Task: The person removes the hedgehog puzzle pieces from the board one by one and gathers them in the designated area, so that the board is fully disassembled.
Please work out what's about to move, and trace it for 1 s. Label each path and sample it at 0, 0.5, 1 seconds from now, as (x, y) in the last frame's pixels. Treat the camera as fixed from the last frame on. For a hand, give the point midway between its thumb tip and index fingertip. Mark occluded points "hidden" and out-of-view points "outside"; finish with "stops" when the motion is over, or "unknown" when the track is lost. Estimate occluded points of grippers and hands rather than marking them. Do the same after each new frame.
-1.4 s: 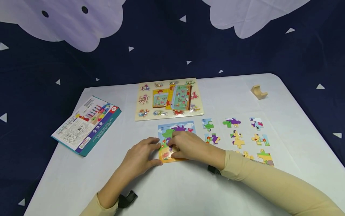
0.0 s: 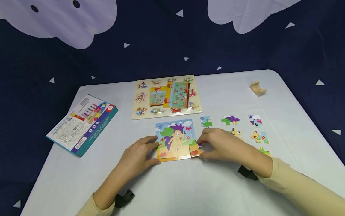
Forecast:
yellow and green corner jigsaw piece with red apple: (196, 150) (212, 155) (214, 155)
right hand: (200, 151) (216, 156) (218, 157)

